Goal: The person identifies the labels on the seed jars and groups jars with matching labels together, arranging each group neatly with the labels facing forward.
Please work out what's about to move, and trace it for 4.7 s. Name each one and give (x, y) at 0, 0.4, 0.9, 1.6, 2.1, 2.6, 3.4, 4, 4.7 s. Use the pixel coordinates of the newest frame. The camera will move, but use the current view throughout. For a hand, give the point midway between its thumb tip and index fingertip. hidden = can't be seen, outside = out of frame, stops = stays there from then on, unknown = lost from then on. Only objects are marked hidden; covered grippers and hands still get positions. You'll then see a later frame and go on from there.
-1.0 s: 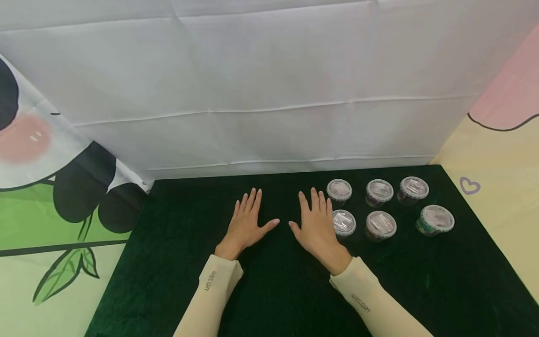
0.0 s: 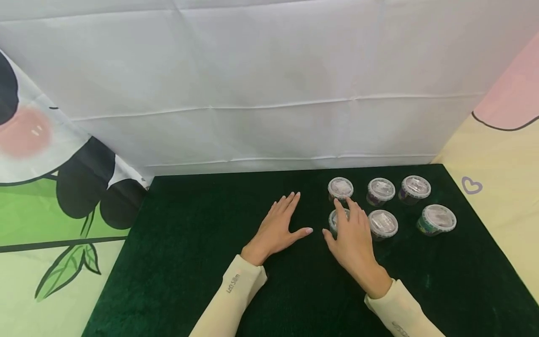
seed jar with green label: (337, 221) (337, 221) (337, 221) (340, 221) (340, 223) (337, 222) (326, 225) (317, 225) (315, 226)
left hand: (297, 211) (311, 215) (322, 217) (329, 219) (328, 220) (322, 219) (311, 218) (304, 216) (301, 214)
right hand: (322, 215) (330, 218) (336, 223) (342, 225) (341, 224) (337, 222) (327, 220) (318, 216) (317, 215)

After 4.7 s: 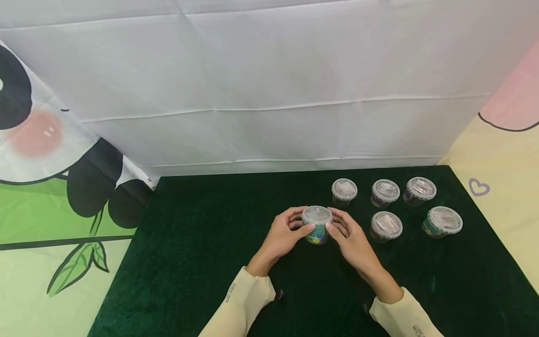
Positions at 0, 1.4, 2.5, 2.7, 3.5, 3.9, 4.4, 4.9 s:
seed jar with green label: (317, 225) (313, 226) (311, 226) (312, 226) (310, 227) (305, 228) (284, 225) (255, 225)
left hand: (303, 215) (299, 214) (297, 215) (295, 215) (294, 214) (290, 215) (271, 213) (242, 216)
right hand: (319, 216) (314, 212) (311, 214) (312, 213) (310, 213) (306, 214) (285, 214) (255, 215)

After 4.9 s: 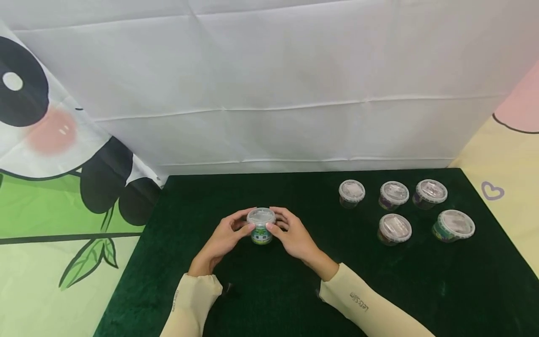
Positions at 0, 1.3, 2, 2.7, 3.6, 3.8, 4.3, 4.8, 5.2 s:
seed jar with green label: (261, 225) (219, 201) stops
left hand: (248, 216) (205, 196) (203, 194) (204, 198) (225, 188) (245, 191) (274, 197) (288, 199) (299, 200)
right hand: (261, 215) (217, 195) (215, 192) (219, 195) (259, 184) (270, 185) (298, 189) (320, 197) (335, 201)

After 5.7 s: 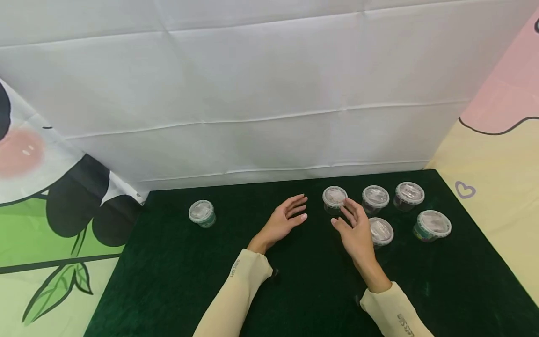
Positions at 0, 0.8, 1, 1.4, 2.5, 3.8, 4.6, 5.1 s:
seed jar with red label: (334, 199) (334, 199) (334, 199) (335, 199) (307, 223) (298, 232) stops
left hand: (298, 204) (315, 196) (318, 195) (319, 196) (294, 216) (287, 222) stops
right hand: (331, 208) (335, 202) (336, 200) (334, 200) (307, 219) (300, 218) stops

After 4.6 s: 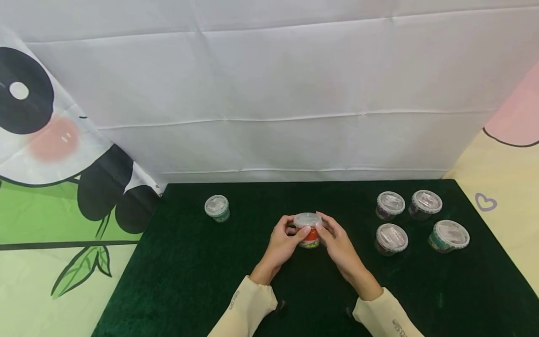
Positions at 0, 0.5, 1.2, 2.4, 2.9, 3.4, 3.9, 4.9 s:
seed jar with red label: (308, 230) (309, 230) (309, 231) (300, 223) (277, 208) (269, 206) stops
left hand: (297, 221) (296, 221) (295, 223) (285, 214) (263, 202) (255, 203) stops
right hand: (310, 218) (312, 217) (311, 218) (300, 215) (277, 201) (268, 201) (267, 205) (284, 201)

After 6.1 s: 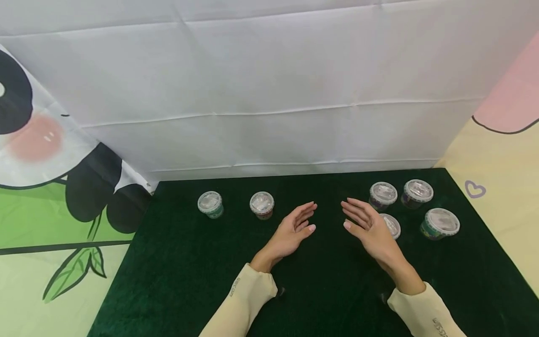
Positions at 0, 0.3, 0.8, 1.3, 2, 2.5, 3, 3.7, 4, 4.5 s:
seed jar with red label: (392, 226) (392, 226) (392, 226) (392, 226) (392, 226) (383, 228) (384, 231) (353, 236) (340, 239) (327, 237)
left hand: (307, 214) (316, 217) (332, 221) unknown
right hand: (337, 209) (351, 214) (374, 221) (390, 228) (392, 232) (385, 232) (381, 230) (352, 231) (340, 231) (327, 228)

